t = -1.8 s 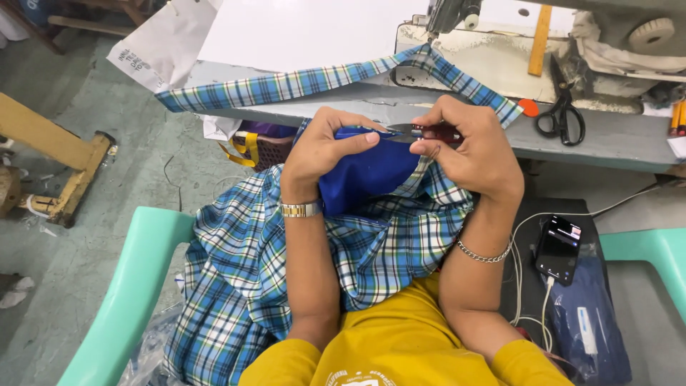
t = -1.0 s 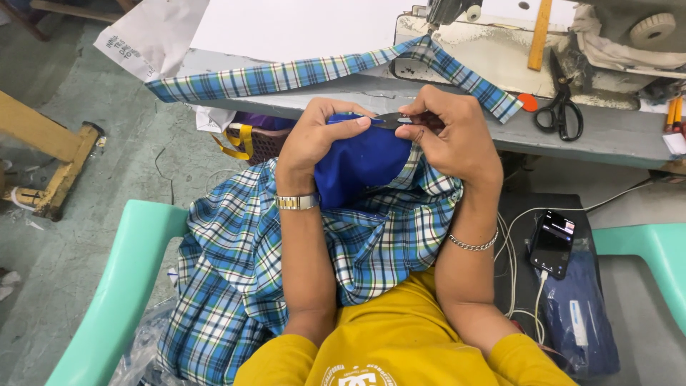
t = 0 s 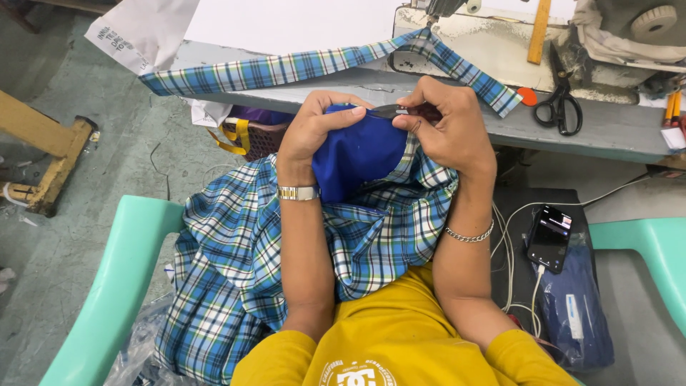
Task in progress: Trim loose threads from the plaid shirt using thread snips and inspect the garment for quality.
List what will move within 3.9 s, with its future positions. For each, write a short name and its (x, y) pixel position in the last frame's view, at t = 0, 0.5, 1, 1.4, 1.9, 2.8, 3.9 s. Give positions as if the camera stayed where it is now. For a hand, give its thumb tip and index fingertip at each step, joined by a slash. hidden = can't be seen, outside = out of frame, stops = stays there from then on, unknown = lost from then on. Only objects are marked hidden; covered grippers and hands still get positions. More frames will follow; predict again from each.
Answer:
red-handled thread snips: (404, 110) (405, 108) (405, 107) (416, 109) (432, 101) (397, 110) (393, 113)
left hand: (366, 110)/(375, 112) (366, 107)/(375, 110) (365, 101)/(376, 108) (355, 88)/(376, 113) (377, 124)/(373, 130) (379, 131)/(375, 129) (380, 131)/(373, 130)
right hand: (389, 116)/(401, 108) (390, 114)/(402, 107) (388, 111)/(402, 106) (384, 130)/(392, 113) (407, 114)/(418, 105) (378, 121)/(386, 111) (378, 119)/(386, 115)

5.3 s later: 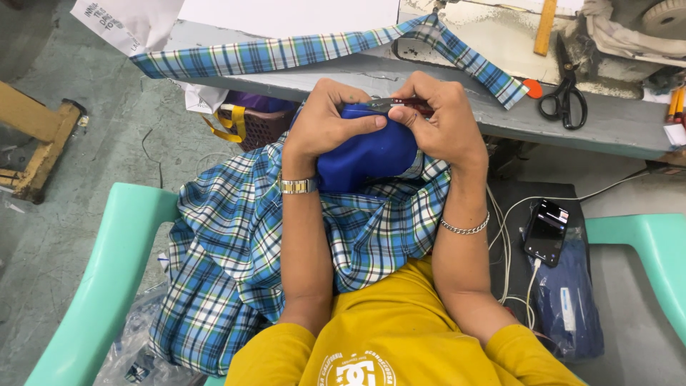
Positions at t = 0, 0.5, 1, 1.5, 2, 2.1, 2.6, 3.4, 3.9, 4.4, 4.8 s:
red-handled thread snips: (399, 103) (401, 102) (401, 101) (401, 104) (414, 90) (430, 70) (479, 74) (525, 84) (415, 98) (432, 74) (389, 104)
left hand: (391, 117)/(341, 123) (390, 116)/(354, 130) (387, 123)/(374, 125) (384, 122)/(370, 126) (392, 119)/(360, 131) (392, 118)/(366, 132) (338, 61)/(336, 41) (361, 105)/(368, 99) (368, 128)/(341, 132) (348, 109)/(341, 113) (359, 111)/(356, 114)
right hand: (387, 106)/(398, 111) (387, 106)/(402, 111) (381, 107)/(391, 101) (381, 110)/(391, 104) (402, 97)/(403, 93) (426, 73)/(421, 73) (459, 49)/(463, 72) (559, 55)/(527, 83) (386, 134)/(401, 111) (430, 80)/(438, 112) (382, 114)/(395, 127)

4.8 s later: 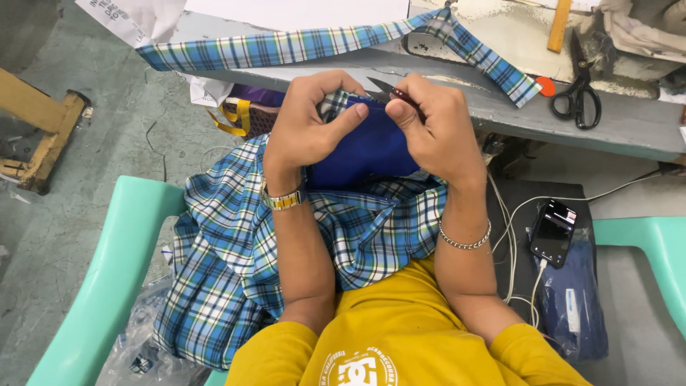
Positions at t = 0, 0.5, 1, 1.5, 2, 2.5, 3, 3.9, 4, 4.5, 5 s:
red-handled thread snips: (399, 95) (395, 96) (395, 96) (408, 94) (415, 97) (494, 65) (456, 81) (416, 107) (412, 108) (405, 110) (406, 116)
blue plaid shirt with solid blue panel: (313, 222) (312, 222) (312, 223) (284, 231) (307, 215) (307, 217) (309, 217) stops
left hand: (368, 102)/(364, 105) (365, 93)/(368, 94) (372, 95)/(371, 98) (370, 101)/(375, 98) (389, 111)/(382, 116) (380, 101)/(370, 112) (373, 105)/(374, 110) (375, 113)/(381, 112) (375, 114)/(382, 111) (374, 116)/(379, 111) (373, 110)/(373, 106)
right hand: (392, 105)/(404, 119) (389, 106)/(400, 116) (385, 103)/(400, 117) (376, 98)/(393, 98) (384, 92)/(394, 103) (475, 51)/(472, 55) (432, 79)/(433, 67) (396, 116)/(402, 116) (391, 117)/(401, 118) (385, 115)/(393, 121) (380, 124)/(392, 119)

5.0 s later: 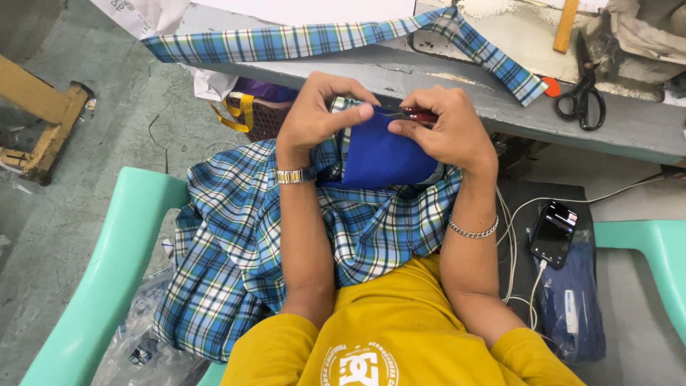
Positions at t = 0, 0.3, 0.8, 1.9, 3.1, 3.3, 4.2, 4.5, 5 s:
red-handled thread snips: (413, 115) (428, 115) (427, 106) (439, 122) (514, 117) (476, 121) (447, 118) stops
blue plaid shirt with solid blue panel: (315, 218) (314, 217) (314, 217) (315, 217) (335, 211) stops
left hand: (380, 108)/(381, 103) (331, 59)/(352, 39) (386, 100)/(382, 108) (343, 96)/(353, 79) (419, 144)/(424, 114) (426, 135)/(425, 136) (416, 105)/(404, 115) stops
right hand: (387, 122)/(398, 117) (399, 124)/(420, 125) (410, 114)/(431, 121) (416, 134)/(431, 134) (514, 128)/(501, 105) (463, 129)/(468, 120) (441, 122)/(440, 121) stops

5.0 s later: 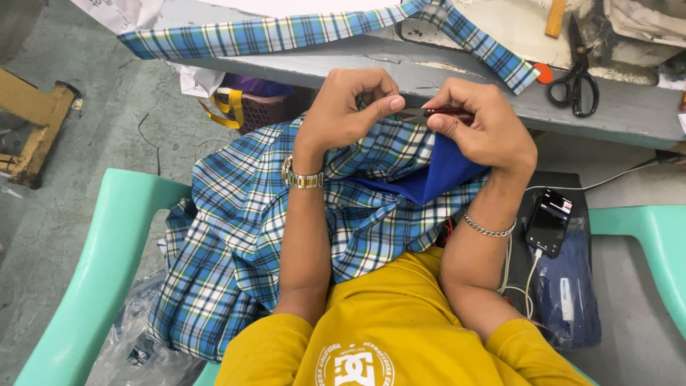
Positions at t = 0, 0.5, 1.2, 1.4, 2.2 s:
red-handled thread snips: (435, 112) (435, 114) (434, 114) (452, 102) (465, 90)
left hand: (405, 100)/(393, 112) (408, 98)/(392, 110) (397, 90)/(389, 105) (340, 43)/(346, 60) (365, 100)/(356, 103)
right hand: (428, 117)/(429, 115) (423, 116)/(426, 120) (420, 121)/(424, 118) (432, 111)/(433, 99) (445, 97)/(445, 74)

